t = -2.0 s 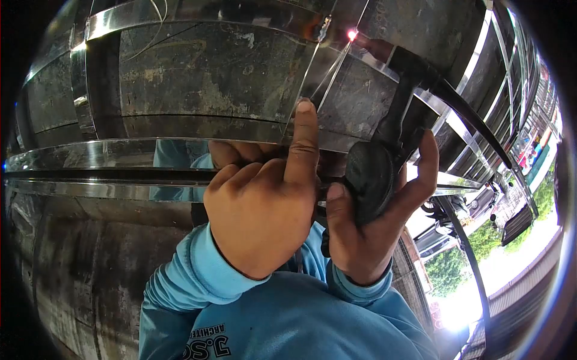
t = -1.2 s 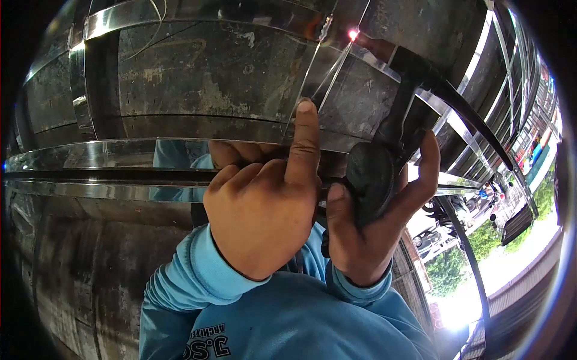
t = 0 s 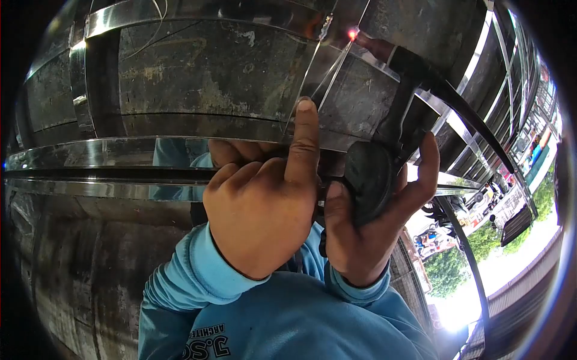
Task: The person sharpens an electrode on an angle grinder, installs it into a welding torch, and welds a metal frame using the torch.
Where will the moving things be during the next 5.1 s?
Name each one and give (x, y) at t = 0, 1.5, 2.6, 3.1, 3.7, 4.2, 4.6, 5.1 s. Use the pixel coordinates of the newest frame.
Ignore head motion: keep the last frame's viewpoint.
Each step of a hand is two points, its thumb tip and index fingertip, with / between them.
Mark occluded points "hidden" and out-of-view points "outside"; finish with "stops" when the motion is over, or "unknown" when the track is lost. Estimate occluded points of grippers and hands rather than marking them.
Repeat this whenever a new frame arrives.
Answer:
left hand: (286, 170)/(309, 100) (304, 173)/(311, 107) (296, 169)/(319, 103) (299, 173)/(315, 110) (297, 169)/(317, 102) (311, 179)/(313, 108) (308, 171)/(311, 103) (310, 168)/(313, 103)
right hand: (342, 181)/(435, 138) (346, 182)/(429, 142) (355, 181)/(439, 137) (353, 182)/(438, 135) (349, 186)/(435, 139) (342, 194)/(423, 150) (351, 183)/(436, 139) (352, 180)/(437, 139)

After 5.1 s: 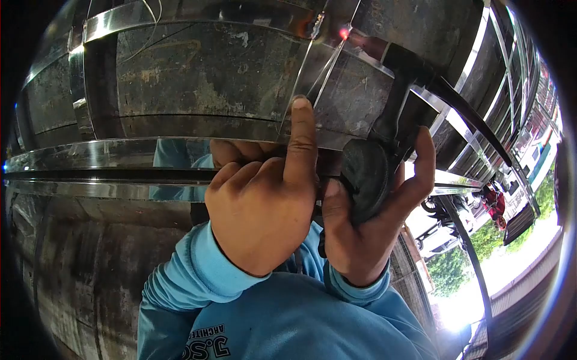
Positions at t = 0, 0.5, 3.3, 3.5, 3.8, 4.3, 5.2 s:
black TIG welding torch: (388, 120) (391, 119) (353, 186) (368, 174) (377, 121) (385, 117) (380, 116)
thin metal filler rod: (325, 68) (329, 67) hidden hidden (315, 71) (313, 65) (318, 68)
right hand: (339, 179)/(428, 134) (343, 182)/(430, 134) (321, 227)/(404, 142) (330, 211)/(417, 150) (328, 188)/(402, 131) (337, 189)/(419, 131) (340, 194)/(418, 129)

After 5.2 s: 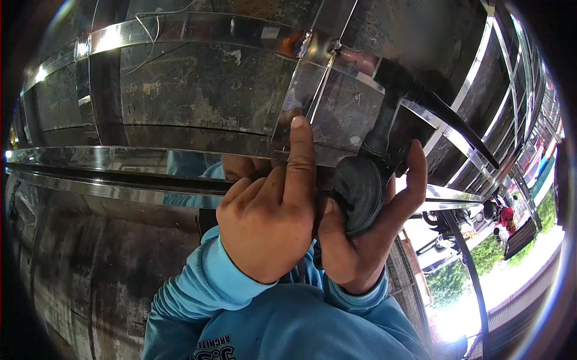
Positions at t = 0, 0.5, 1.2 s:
right hand: (336, 208)/(415, 147) (330, 206)/(419, 150) (323, 206)/(413, 154)

